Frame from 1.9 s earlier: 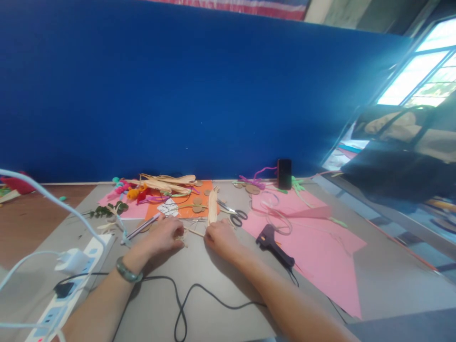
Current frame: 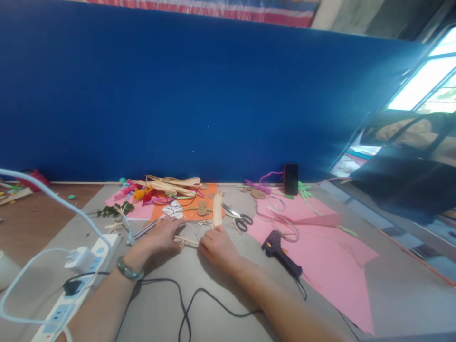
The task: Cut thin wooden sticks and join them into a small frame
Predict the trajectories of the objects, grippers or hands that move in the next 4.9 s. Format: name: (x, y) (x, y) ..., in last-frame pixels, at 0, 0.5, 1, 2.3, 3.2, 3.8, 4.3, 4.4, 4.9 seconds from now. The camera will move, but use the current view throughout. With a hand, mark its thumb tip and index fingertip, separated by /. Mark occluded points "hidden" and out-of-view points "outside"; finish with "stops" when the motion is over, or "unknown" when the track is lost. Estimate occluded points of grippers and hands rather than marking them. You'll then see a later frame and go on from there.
long thin wooden stick: (190, 241) (188, 246) (211, 247) stops
small frame of short wooden sticks: (180, 241) (180, 240) (201, 226) (206, 229) (211, 239) (215, 235) (219, 233) stops
left hand: (178, 245)/(188, 225) (173, 238)/(186, 217) (199, 227)/(198, 218) (204, 231)/(203, 235) (204, 242)/(201, 243) (207, 239)/(202, 241) (206, 238)/(202, 237) (206, 238)/(202, 235) (208, 237)/(204, 233)
right hand: (203, 242)/(205, 247) (200, 246)/(203, 251) (209, 235)/(202, 232) (207, 238)/(204, 242) (205, 235)/(206, 240) stops

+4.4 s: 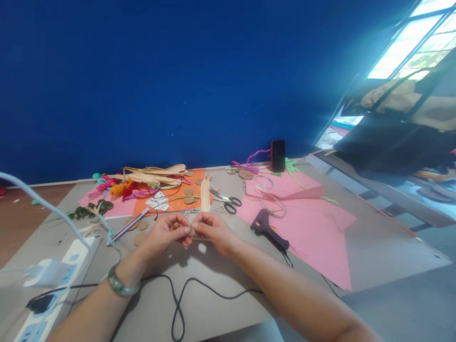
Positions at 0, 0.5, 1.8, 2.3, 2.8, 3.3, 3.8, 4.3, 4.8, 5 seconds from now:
small frame of short wooden sticks: (191, 230) (193, 227) (190, 227) (191, 226) (190, 221) (191, 228) (191, 225) (188, 224) (188, 227) (187, 229)
left hand: (191, 228)/(187, 226) (194, 227)/(190, 222) (190, 222)/(188, 227) (191, 223)/(188, 229) (188, 218)/(192, 223) (192, 225)/(190, 232) (190, 225)/(187, 231) stops
right hand: (191, 224)/(195, 228) (193, 224)/(195, 228) (193, 228)/(192, 228) (195, 225)/(193, 228) (194, 222)/(196, 228) (193, 224)/(195, 230) (197, 220)/(198, 226) (199, 216)/(200, 222) (198, 219)/(199, 224) (197, 220)/(197, 221)

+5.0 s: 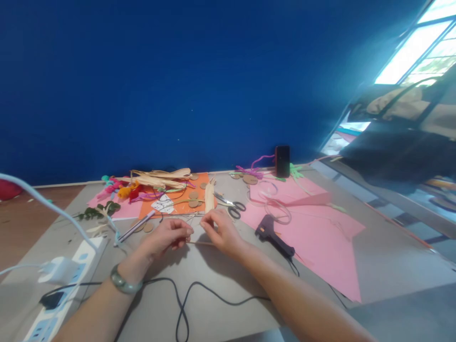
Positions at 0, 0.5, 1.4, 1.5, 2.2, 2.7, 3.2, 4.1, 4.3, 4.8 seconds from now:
small frame of short wooden sticks: (192, 232) (194, 232) (195, 233) (195, 233) (193, 234) (179, 226) (195, 223) (193, 226) (195, 228) (197, 235)
left hand: (194, 231)/(191, 234) (195, 232)/(194, 236) (196, 229)/(192, 236) (196, 231)/(191, 237) (194, 230)/(190, 237) (182, 213)/(178, 228) (193, 222)/(193, 224) (193, 224)/(189, 231) (195, 225)/(192, 231) (197, 232)/(194, 236)
right hand: (202, 223)/(202, 224) (195, 233)/(195, 235) (197, 228)/(197, 232) (197, 228)/(198, 232) (199, 226)/(201, 232) (201, 223)/(205, 229) (203, 221)/(206, 228) (201, 228)/(203, 234) stops

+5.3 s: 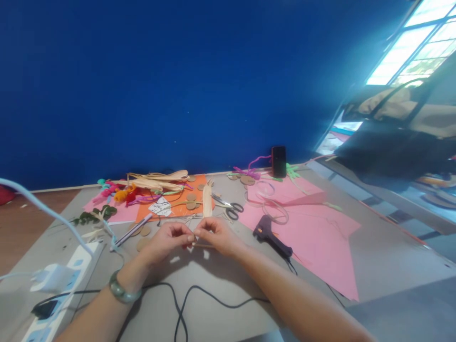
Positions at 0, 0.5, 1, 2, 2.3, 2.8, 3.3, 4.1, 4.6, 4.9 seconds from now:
small frame of short wooden sticks: (194, 241) (194, 240) (195, 237) (195, 231) (193, 232) (193, 232) (193, 232) (191, 231) stops
left hand: (195, 238)/(191, 240) (195, 236)/(192, 240) (195, 232)/(192, 237) (194, 230)/(191, 231) (193, 228)/(191, 231) (194, 231)/(192, 235) (193, 232)/(191, 236) (192, 230)/(189, 235) (189, 228)/(186, 232) (188, 229)/(183, 234)
right hand: (194, 231)/(198, 236) (194, 230)/(200, 236) (196, 228)/(200, 235) (196, 229)/(199, 234) (195, 232)/(196, 233) (196, 232)/(198, 234) (196, 232)/(198, 236) (200, 227)/(199, 232) stops

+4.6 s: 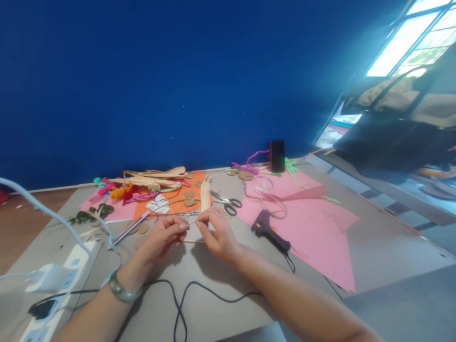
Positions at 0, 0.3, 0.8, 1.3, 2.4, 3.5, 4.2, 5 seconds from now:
right hand: (200, 222)/(199, 226) (201, 222)/(199, 226) (193, 232)/(191, 223) (197, 226)/(195, 230) stops

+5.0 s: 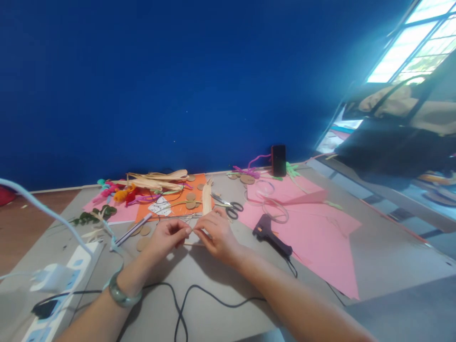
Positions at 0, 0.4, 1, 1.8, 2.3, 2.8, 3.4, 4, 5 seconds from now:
small frame of short wooden sticks: (191, 229) (189, 228) (185, 224) (191, 224) (194, 231) (193, 231) (191, 239) (194, 237) (195, 235)
left hand: (193, 228)/(189, 235) (190, 226)/(187, 233) (188, 221)/(182, 232) (191, 225)/(193, 221) (196, 233)/(198, 236) (194, 233)/(194, 235) (196, 231)/(191, 240) (197, 233)/(191, 242) (196, 234)/(197, 232)
right hand: (197, 228)/(197, 232) (196, 229)/(196, 230) (192, 236)/(195, 227) (197, 230)/(198, 237) (196, 231)/(197, 237) (197, 227)/(199, 233) (200, 224)/(200, 228) (199, 224)/(199, 232) (195, 231)/(199, 236)

